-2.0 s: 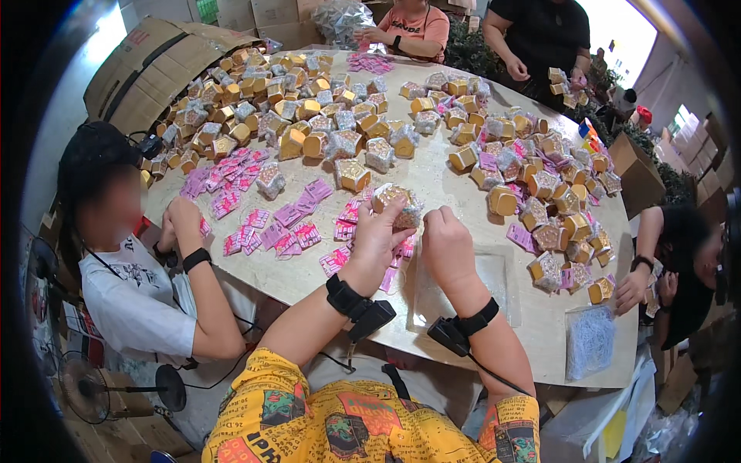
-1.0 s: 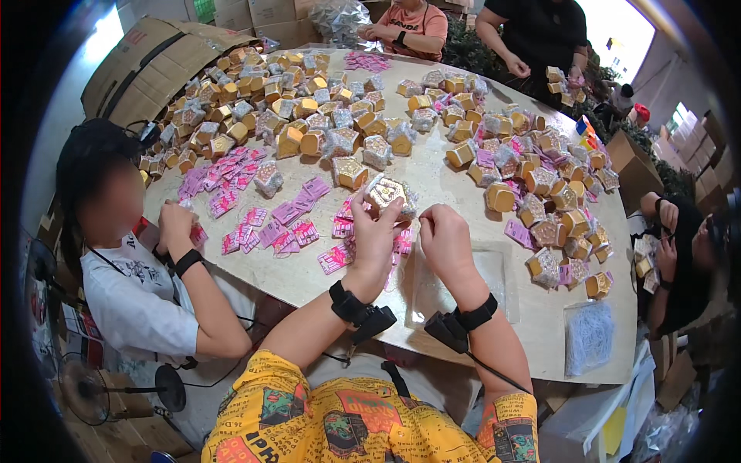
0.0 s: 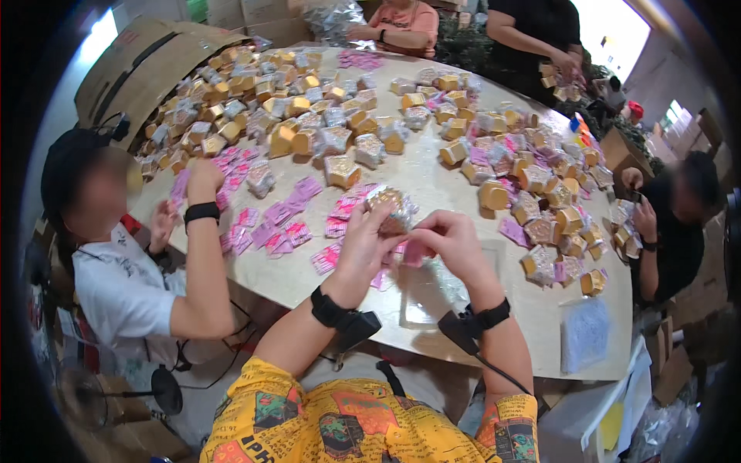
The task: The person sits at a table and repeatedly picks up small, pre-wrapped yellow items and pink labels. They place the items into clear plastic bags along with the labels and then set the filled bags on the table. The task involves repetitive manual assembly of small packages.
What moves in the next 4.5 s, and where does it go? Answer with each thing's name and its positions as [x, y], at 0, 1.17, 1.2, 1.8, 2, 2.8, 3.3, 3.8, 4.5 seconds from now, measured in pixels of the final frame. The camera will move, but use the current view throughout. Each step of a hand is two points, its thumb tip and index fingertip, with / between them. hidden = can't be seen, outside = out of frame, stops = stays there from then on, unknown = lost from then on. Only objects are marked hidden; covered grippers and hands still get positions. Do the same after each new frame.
wrapped gold pentagonal ornament: [390, 210] [471, 206] stops
pink label tag: [413, 251] [449, 197] stops
pink label tag: hidden [381, 246] [382, 247] [389, 225] [400, 227] [424, 254] [415, 243] [419, 239] [429, 249]
left hand: [387, 201]/[382, 198] [382, 264]/[380, 236] [384, 263]/[381, 236] [395, 239]/[387, 217] [402, 235]/[400, 226] [416, 230]/[425, 244] [408, 217]/[419, 235] [410, 217]/[421, 232] [423, 243]/[417, 239]
right hand: [414, 232]/[416, 234] [439, 277]/[442, 270] [438, 277]/[441, 271] [457, 269]/[460, 271] [458, 269]/[459, 271] [432, 264]/[436, 256] [442, 258]/[447, 250] [433, 263]/[435, 251] [443, 240]/[446, 230]

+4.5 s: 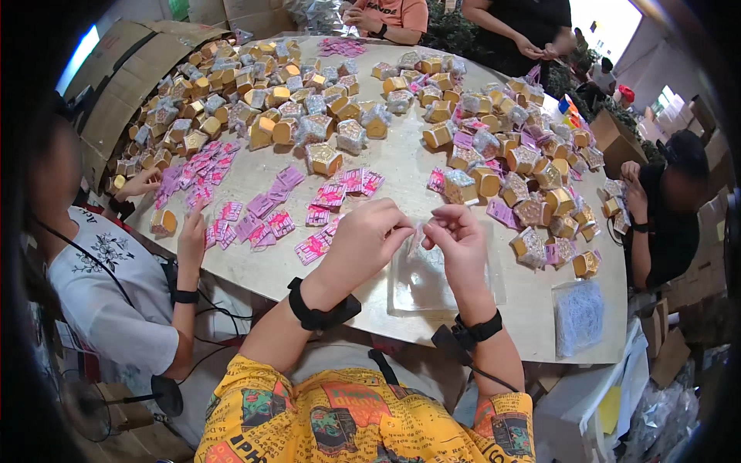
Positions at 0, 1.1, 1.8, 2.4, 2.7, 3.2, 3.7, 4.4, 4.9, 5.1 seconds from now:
wrapped gold pentagonal ornament: [324, 160] [324, 160] [324, 160] [331, 140] [346, 170] [355, 187] [357, 187] [360, 196] [500, 111] [547, 130]
pink label tag: [416, 235] [433, 266] hidden hidden hidden hidden hidden [389, 224] [491, 143] hidden
left hand: [409, 229]/[403, 226] [408, 253]/[410, 243] [391, 200]/[388, 199] [341, 151]/[331, 130] [328, 154]/[341, 158] [334, 170]/[354, 177] [334, 169]/[349, 172] [341, 178]/[359, 180] [371, 248]/[369, 217] [363, 274]/[368, 243]
right hand: [430, 225]/[433, 215] [427, 250]/[426, 250] [437, 243]/[437, 236] [431, 236]/[431, 232] [407, 202]/[407, 200] [383, 201]/[384, 199] [383, 202]/[385, 198] [378, 209]/[383, 212] [504, 144]/[500, 140] [437, 247]/[437, 232]

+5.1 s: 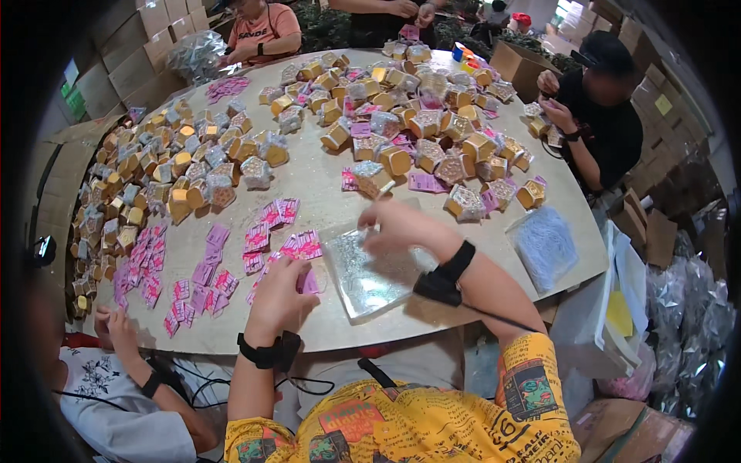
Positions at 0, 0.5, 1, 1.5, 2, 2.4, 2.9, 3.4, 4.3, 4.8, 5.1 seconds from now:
thin white string: hidden hidden hidden hidden hidden [528, 208] [561, 197] [561, 183] [551, 155] [568, 148] [596, 141]
left hand: [314, 299]/[306, 268] [302, 287]/[294, 266] [302, 288]/[291, 266] [301, 298]/[293, 272] [333, 277]/[328, 257] [504, 209]/[506, 200] [554, 189]/[551, 194] [562, 181]/[556, 184] [529, 167]/[529, 175] [561, 150]/[554, 148] [569, 153]/[563, 151]
right hand: [370, 243]/[365, 228] [371, 261]/[368, 260] [368, 258]/[369, 256] [499, 219]/[499, 215] [515, 228]/[516, 221] [536, 205]/[534, 207] [570, 194]/[566, 196] [563, 182]/[558, 177] [566, 143]/[565, 146] [577, 149]/[574, 150] [604, 138]/[603, 137]

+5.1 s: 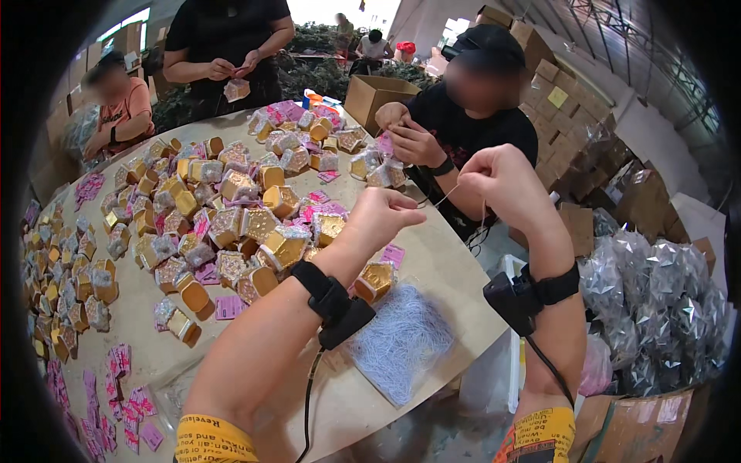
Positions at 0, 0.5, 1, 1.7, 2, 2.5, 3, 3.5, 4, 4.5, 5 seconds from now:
thin white string: [454, 190] [450, 169] [430, 214] [392, 294] [397, 312] [396, 241] hidden hidden hidden hidden hidden
left hand: [417, 216]/[410, 214] [374, 242]/[369, 240] [364, 257]/[355, 240] [381, 319]/[381, 303] [374, 320]/[374, 325] [389, 252]/[379, 268] [192, 436]/[207, 433] outside/[220, 459] [148, 453]/[146, 443] [169, 440]/[153, 416] [158, 436]/[143, 413]
right hand: [466, 183]/[466, 180] [460, 160]/[464, 156] [421, 199]/[422, 196] [405, 297]/[404, 293] [424, 301]/[421, 294] [406, 229]/[403, 233] [367, 175]/[368, 181] [400, 319]/[403, 310] [254, 388]/[252, 375] [231, 403]/[229, 394] [224, 399]/[225, 394]

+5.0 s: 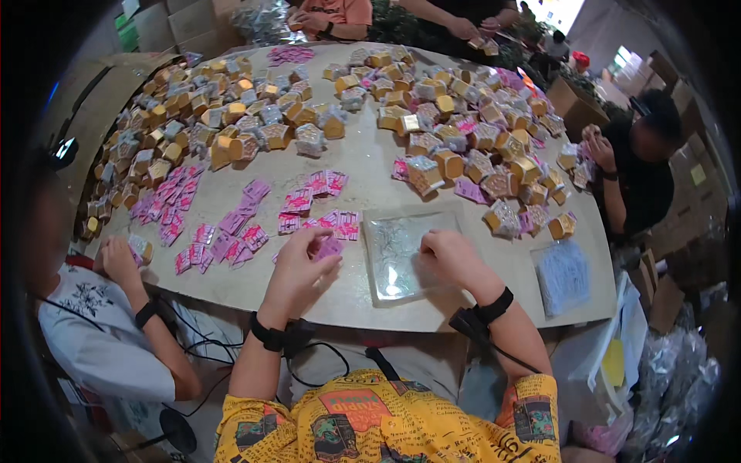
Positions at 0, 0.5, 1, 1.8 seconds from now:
pink label tag: [328, 248] [372, 222] [385, 227] [400, 237]
left hand: [336, 261]/[330, 235] [381, 226]/[384, 206] [392, 237]/[394, 213] [407, 251]/[414, 221]
right hand: [426, 255]/[428, 252] [428, 233]/[429, 232] [431, 238]/[428, 233] [438, 239]/[434, 236]

